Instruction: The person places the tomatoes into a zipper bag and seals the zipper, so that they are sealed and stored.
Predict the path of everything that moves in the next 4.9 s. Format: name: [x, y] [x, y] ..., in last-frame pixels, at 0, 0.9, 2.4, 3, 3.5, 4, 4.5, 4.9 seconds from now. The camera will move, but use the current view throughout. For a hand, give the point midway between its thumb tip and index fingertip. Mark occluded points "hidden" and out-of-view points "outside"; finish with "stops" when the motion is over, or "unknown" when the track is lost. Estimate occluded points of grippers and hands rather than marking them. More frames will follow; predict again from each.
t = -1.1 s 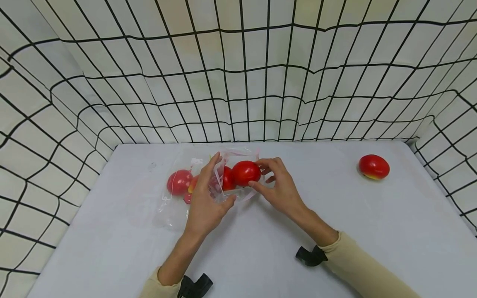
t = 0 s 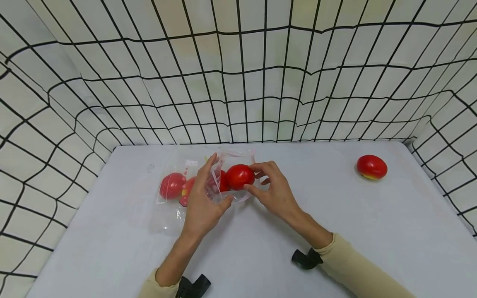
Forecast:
right hand: [239, 177] [246, 171] [277, 160] [294, 155] [309, 150] [327, 149] [345, 148] [355, 148]

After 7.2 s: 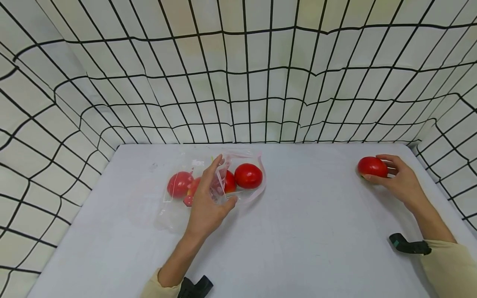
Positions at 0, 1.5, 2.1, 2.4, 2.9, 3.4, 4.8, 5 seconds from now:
red tomato with yellow patch: [373, 168] [348, 164] [341, 167] [336, 168] [327, 168] [317, 172] [292, 182] [287, 182]
right hand: [362, 166] [342, 164] [335, 166] [331, 167] [324, 168] [313, 173] [290, 183] [286, 183]

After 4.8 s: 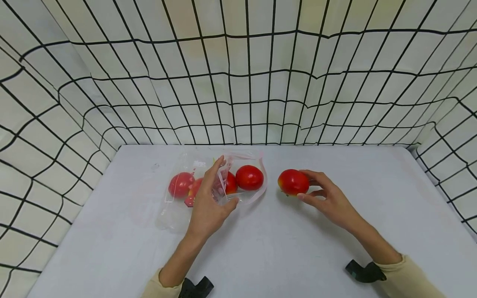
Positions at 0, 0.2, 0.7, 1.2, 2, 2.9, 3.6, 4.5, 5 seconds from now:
red tomato with yellow patch: [294, 182] [289, 182] [280, 184] [273, 182] [263, 179] [243, 178] [237, 178] [233, 178] [231, 177]
right hand: [291, 184] [286, 185] [277, 186] [269, 185] [260, 182] [240, 178] [234, 179] [228, 181] [226, 181]

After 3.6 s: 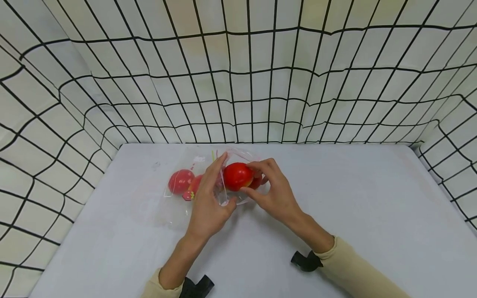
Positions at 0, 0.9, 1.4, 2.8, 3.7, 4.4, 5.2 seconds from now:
clear zipper bag: [209, 187] [206, 188] [204, 188] [216, 183] [224, 179] [232, 171] [237, 169]
red tomato: [255, 180] [255, 180] [255, 180] [257, 179] [258, 185] [258, 178] [262, 169]
left hand: [226, 178] [223, 178] [222, 176] [226, 181] [217, 184] [206, 186] [193, 185]
right hand: [235, 178] [229, 180] [227, 180] [253, 165] [264, 167] [271, 161] [281, 165]

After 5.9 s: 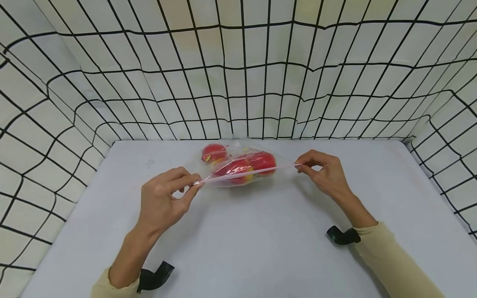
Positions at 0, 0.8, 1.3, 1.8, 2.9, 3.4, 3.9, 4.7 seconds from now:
red tomato: [263, 164] [265, 165] [267, 164] [265, 163] [273, 164] [273, 165] stops
left hand: [192, 181] [194, 181] [197, 178] [202, 182] [207, 187] stops
right hand: [286, 166] [289, 169] [280, 169] [255, 180] [229, 183] [220, 184] [214, 186] [217, 186]

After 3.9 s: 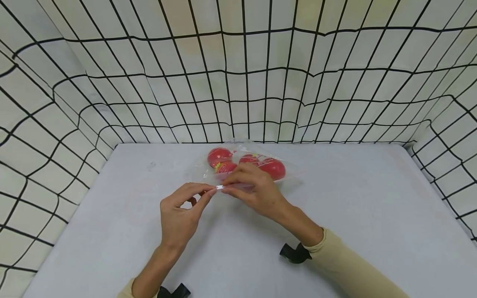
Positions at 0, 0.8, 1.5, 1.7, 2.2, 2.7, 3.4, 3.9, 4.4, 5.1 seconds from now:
right hand: [214, 189] [218, 190] [221, 192] [220, 192] [220, 195] [226, 192] [237, 190] [242, 188] [246, 189] [249, 188]

